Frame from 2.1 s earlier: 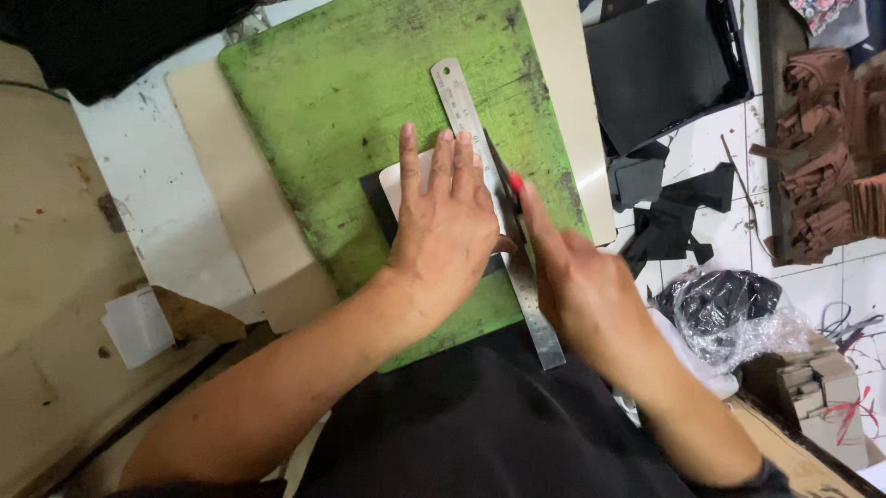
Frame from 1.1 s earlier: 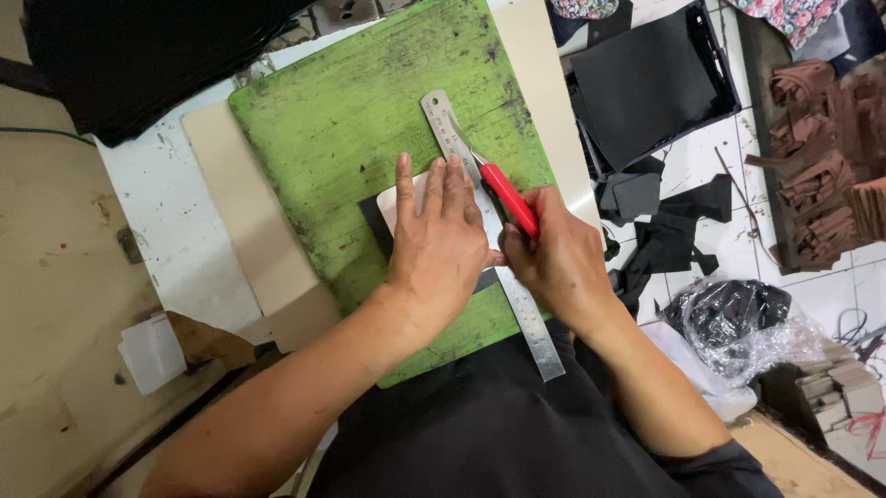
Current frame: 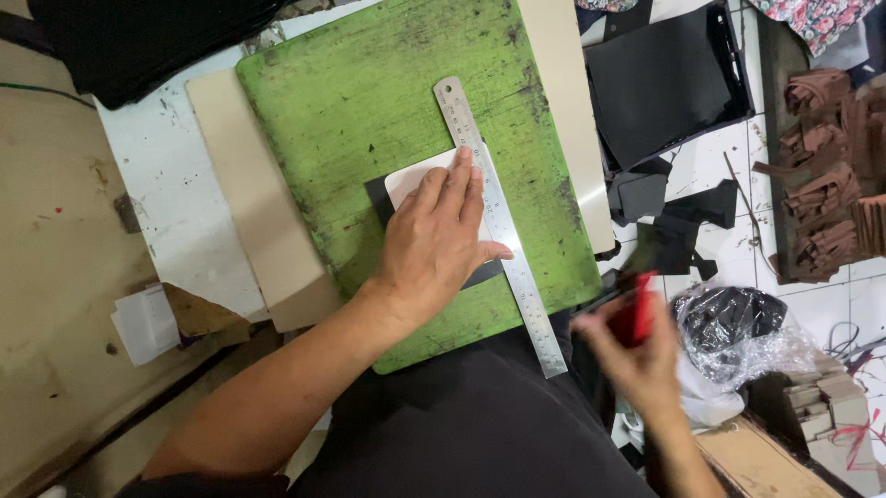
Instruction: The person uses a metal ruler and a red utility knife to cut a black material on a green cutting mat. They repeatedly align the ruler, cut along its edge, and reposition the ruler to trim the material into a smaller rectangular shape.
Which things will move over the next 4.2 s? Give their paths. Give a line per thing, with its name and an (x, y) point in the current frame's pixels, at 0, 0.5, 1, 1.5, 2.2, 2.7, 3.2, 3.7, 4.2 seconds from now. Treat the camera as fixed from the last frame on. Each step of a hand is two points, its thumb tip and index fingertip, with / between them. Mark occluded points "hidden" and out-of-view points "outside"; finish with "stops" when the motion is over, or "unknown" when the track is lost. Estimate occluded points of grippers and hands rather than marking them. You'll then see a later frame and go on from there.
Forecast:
red utility knife: (641, 293) (677, 303) (642, 306) (642, 291) (753, 185) (716, 41) (635, 42) (627, 280) (599, 305)
metal ruler: (500, 228) (623, 185) (621, 196) (626, 198) (731, 130) (670, 20) (586, 29) (580, 182) (569, 192)
green cutting mat: (418, 172) (418, 172) (418, 172) (436, 169) (475, 160) (475, 170) (431, 212) (416, 201) (416, 201)
white template card on black sheet: (433, 219) (433, 219) (433, 219) (447, 210) (494, 181) (496, 173) (451, 204) (448, 197) (448, 197)
curved black offcut strip: hidden (509, 271) (509, 271) (488, 280) (549, 235) (549, 167) (508, 181) stops
left hand: (510, 255)/(476, 170) (495, 242)/(477, 180) (436, 177)/(430, 129) (359, 104)/(326, 27) (343, 182)/(294, 115) (355, 307)/(321, 259) (338, 356)/(303, 325) (487, 232)/(474, 178) (494, 229)/(478, 170)
right hand: (577, 327)/(607, 311) (597, 308)/(646, 273) (562, 323)/(579, 319) (571, 308)/(587, 302) (660, 201)/(688, 188) (635, 87)/(658, 60) (566, 91)/(571, 69) (583, 304)/(601, 313) (569, 324)/(606, 275)

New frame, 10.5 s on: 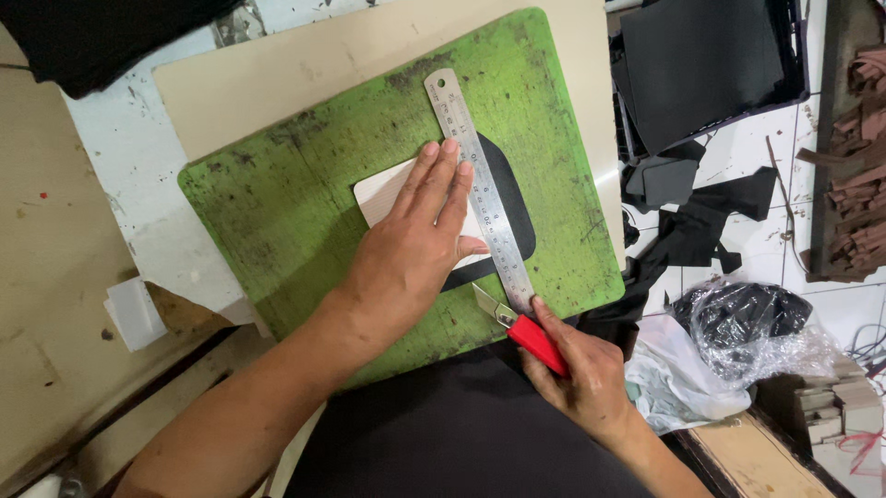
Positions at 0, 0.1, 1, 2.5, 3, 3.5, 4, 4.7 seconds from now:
red utility knife: (529, 336) (530, 337) (591, 300) (555, 314) (526, 211) (517, 222) (568, 313) (534, 191)
left hand: (486, 250)/(469, 168) (485, 251)/(468, 169) (504, 256)/(469, 163) stops
right hand: (522, 350)/(539, 308) (522, 352)/(540, 310) (581, 320)/(592, 276) (569, 386)/(562, 324) (547, 281)/(535, 208) (547, 306)/(529, 223) (598, 395)/(577, 311) (569, 274)/(543, 186)

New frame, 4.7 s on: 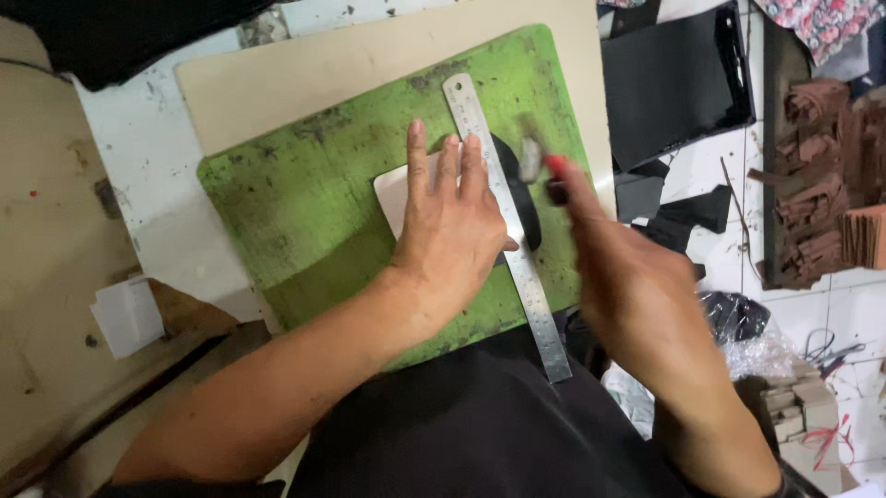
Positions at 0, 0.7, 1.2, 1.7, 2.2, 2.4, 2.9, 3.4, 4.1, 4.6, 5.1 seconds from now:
red utility knife: (555, 173) (523, 181) (593, 294) (517, 171) (636, 251) (557, 166) (725, 166) (686, 264) (546, 335) (575, 333) (547, 341)
metal ruler: (509, 225) (507, 220) (509, 229) (510, 229) (508, 230) (514, 233) (514, 233) (515, 231) (514, 227) (538, 210) (509, 228)
curved black offcut strip: (522, 194) (522, 194) (522, 194) (522, 194) (522, 194) (521, 187) (664, 167) hidden hidden hidden hidden
left hand: (513, 248)/(484, 167) (485, 209)/(483, 181) (512, 246)/(480, 174) (498, 215)/(485, 171) (513, 245)/(480, 174) (517, 245)/(484, 171) (517, 241)/(478, 173) (516, 250)/(483, 165) (524, 247)/(484, 163) (515, 253)/(479, 169) (513, 254)/(480, 159)
right hand: (586, 249)/(566, 166) (540, 247)/(533, 181) (619, 371)/(602, 292) (545, 233)/(519, 172) (594, 295)/(613, 266) (523, 214)/(554, 192) (660, 191)/(686, 185) (623, 277)/(652, 271) (533, 340)/(545, 296) (548, 334)/(577, 297) (533, 349)/(551, 305)

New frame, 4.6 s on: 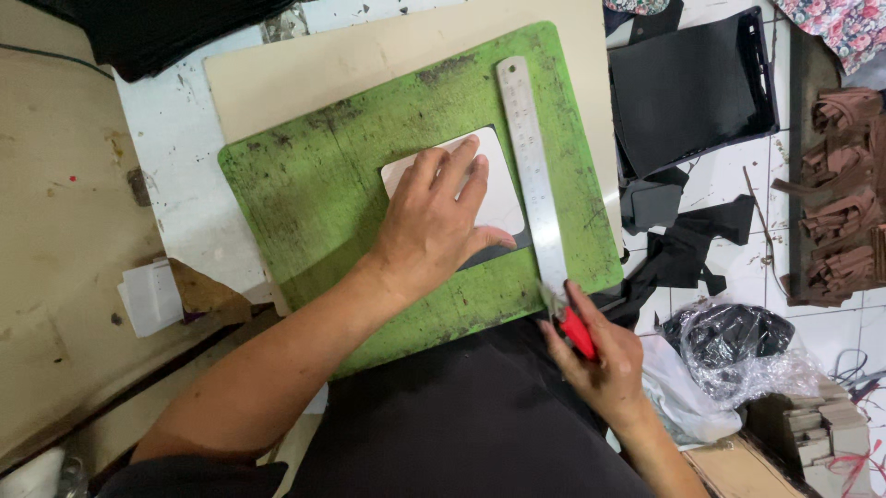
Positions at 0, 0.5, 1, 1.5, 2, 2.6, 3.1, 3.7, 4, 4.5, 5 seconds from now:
red utility knife: (572, 326) (544, 335) (549, 331) (548, 330) (543, 331) (539, 328) (540, 328) (539, 328) (539, 328) (589, 227) (520, 159)
metal ruler: (539, 205) (508, 221) (510, 216) (509, 214) (508, 214) (508, 214) (508, 215) (507, 214) (508, 214) (512, 224) (511, 224)
right hand: (545, 328)/(574, 291) (530, 343)/(549, 299) (532, 341)/(550, 296) (532, 339)/(551, 295) (532, 341)/(550, 294) (530, 340)/(548, 293) (531, 336)/(548, 291) (531, 337)/(548, 291) (532, 336)/(549, 291) (588, 281)/(604, 220) (531, 218)/(534, 154)

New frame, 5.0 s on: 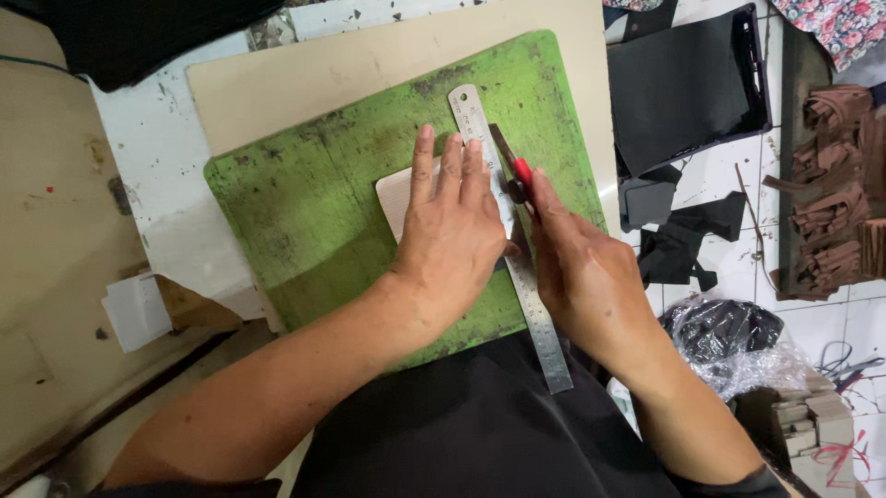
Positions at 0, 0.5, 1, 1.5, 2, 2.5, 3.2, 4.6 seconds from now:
red utility knife: (522, 176) (549, 264) (607, 276) (521, 189) (573, 311) (517, 177) (598, 272) (525, 178)
right hand: (533, 235)/(536, 172) (577, 346)/(560, 267) (621, 347)/(626, 286) (529, 258)/(533, 185) (612, 429)/(586, 315) (530, 251)/(523, 173) (612, 355)/(615, 275) (524, 252)/(541, 177)

